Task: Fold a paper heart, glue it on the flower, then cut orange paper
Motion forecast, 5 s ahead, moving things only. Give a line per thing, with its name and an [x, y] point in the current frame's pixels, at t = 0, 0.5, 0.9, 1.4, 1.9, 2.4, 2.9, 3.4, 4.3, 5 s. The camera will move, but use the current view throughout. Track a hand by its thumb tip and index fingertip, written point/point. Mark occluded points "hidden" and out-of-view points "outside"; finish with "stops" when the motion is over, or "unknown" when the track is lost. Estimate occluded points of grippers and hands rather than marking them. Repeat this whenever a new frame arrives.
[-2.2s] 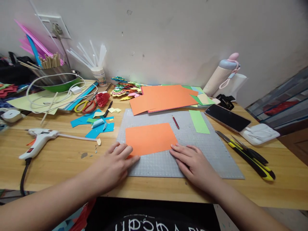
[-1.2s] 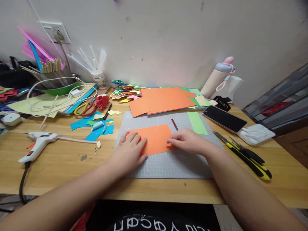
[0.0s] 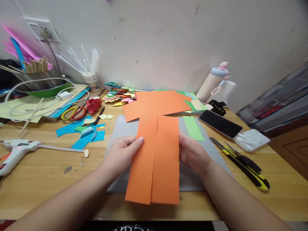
orange paper sheet: [158, 159] [154, 164] [155, 163] [155, 163] [157, 164] [157, 165] [156, 156] [157, 156] [155, 158] [160, 160]
right hand: [176, 134]/[163, 131] [165, 142]/[158, 142] [165, 143]/[160, 136] [172, 135]/[169, 131] [174, 138]/[171, 132] [173, 137]/[173, 132] [172, 136]/[176, 127] [174, 143]/[173, 133] [174, 173]/[176, 160] [173, 175]/[176, 170]

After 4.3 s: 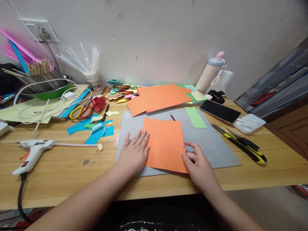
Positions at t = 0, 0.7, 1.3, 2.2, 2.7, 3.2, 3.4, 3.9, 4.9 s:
orange paper sheet: [165, 145] [169, 147] [172, 149] [172, 142] [171, 141] [171, 145] stops
narrow orange paper strip: hidden [148, 138] [148, 139] [146, 141] [147, 141] [165, 147] [171, 145] [173, 130] [158, 102]
stack of large orange paper sheets: [160, 99] [160, 99] [160, 99] [160, 99] [160, 99] [160, 99] [160, 99] [160, 99] [162, 89]
left hand: [148, 146]/[149, 135] [147, 146]/[149, 135] [148, 146]/[150, 135] [138, 129]/[140, 124] [144, 134]/[144, 126] [158, 151]/[166, 139] [165, 154]/[171, 141] [156, 128]/[153, 121] [151, 80]/[150, 79]
right hand: [183, 155]/[184, 145] [183, 157]/[185, 154] [186, 160]/[190, 159] [159, 166]/[152, 158] [161, 165]/[151, 157] [173, 144]/[173, 137] [175, 138]/[177, 133] [177, 134]/[174, 123] [157, 103]/[155, 99]

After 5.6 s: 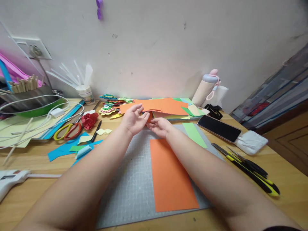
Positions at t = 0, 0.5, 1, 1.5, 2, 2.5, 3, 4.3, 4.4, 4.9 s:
orange paper sheet: [171, 173] [171, 173] [163, 173] [169, 192] [154, 152] [148, 167] [149, 160] [152, 159] stops
left hand: [143, 105]/[143, 104] [160, 153]/[158, 141] [159, 173]/[151, 142] [143, 156]/[143, 151] [114, 144]/[106, 133] [145, 179]/[139, 192] [134, 160]/[133, 160] [130, 203]/[142, 185] [131, 203]/[142, 185] [131, 205]/[142, 185]
right hand: [150, 115]/[147, 116] [183, 141]/[182, 136] [174, 152]/[172, 150] [164, 151]/[152, 150] [177, 177]/[162, 168] [161, 172]/[146, 160] [148, 177]/[139, 164] [149, 192]/[142, 175] stops

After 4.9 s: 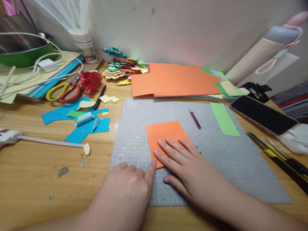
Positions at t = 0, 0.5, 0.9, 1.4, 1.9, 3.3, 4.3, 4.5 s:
left hand: [140, 186]/[152, 166] [138, 179]/[150, 168] [139, 176]/[151, 167] [139, 184]/[153, 168] [139, 183]/[152, 167] [143, 188]/[153, 171] stops
right hand: [165, 175]/[154, 154] [165, 175]/[154, 154] [164, 175]/[154, 154] [164, 172]/[154, 152] [169, 175]/[156, 162] [165, 173]/[154, 159] [158, 166]/[150, 147] [157, 165]/[150, 148]

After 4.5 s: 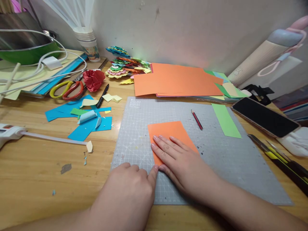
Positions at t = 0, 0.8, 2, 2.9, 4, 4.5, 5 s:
orange paper sheet: [170, 140] [170, 140] [172, 141] [175, 145] [172, 142] [174, 136] [176, 141]
left hand: [143, 186]/[154, 171] [146, 189]/[157, 169] [154, 153]/[152, 143] [158, 144]/[153, 139] [169, 162]/[161, 153] [169, 153]/[164, 161] [174, 154]/[170, 166]
right hand: [159, 164]/[152, 147] [163, 162]/[151, 147] [163, 170]/[152, 152] [166, 182]/[157, 165] [184, 165]/[176, 156] [186, 158]/[178, 160] [192, 159]/[187, 161]

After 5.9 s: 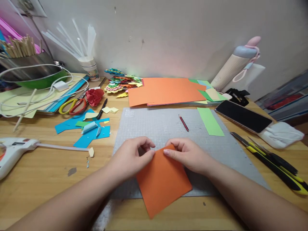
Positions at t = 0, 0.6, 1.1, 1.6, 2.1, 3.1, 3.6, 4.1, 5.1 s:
orange paper sheet: [162, 178] [162, 181] [172, 161] [165, 146] [169, 133] [176, 141] [167, 155] [161, 150] [163, 178]
left hand: [152, 152]/[155, 154] [147, 157]/[148, 162] [141, 149]/[141, 153] [149, 139]/[144, 137] [149, 140]/[144, 143] [151, 153]/[151, 148] [154, 141]/[155, 142] [154, 138]/[155, 135] [156, 158]/[159, 147]
right hand: [164, 151]/[169, 157] [164, 150]/[167, 157] [178, 132]/[182, 138] [180, 127]/[182, 132] [194, 116]/[186, 124] [188, 125]/[186, 112] [198, 115]/[178, 116] [170, 141]/[162, 135] [164, 153]/[164, 156]

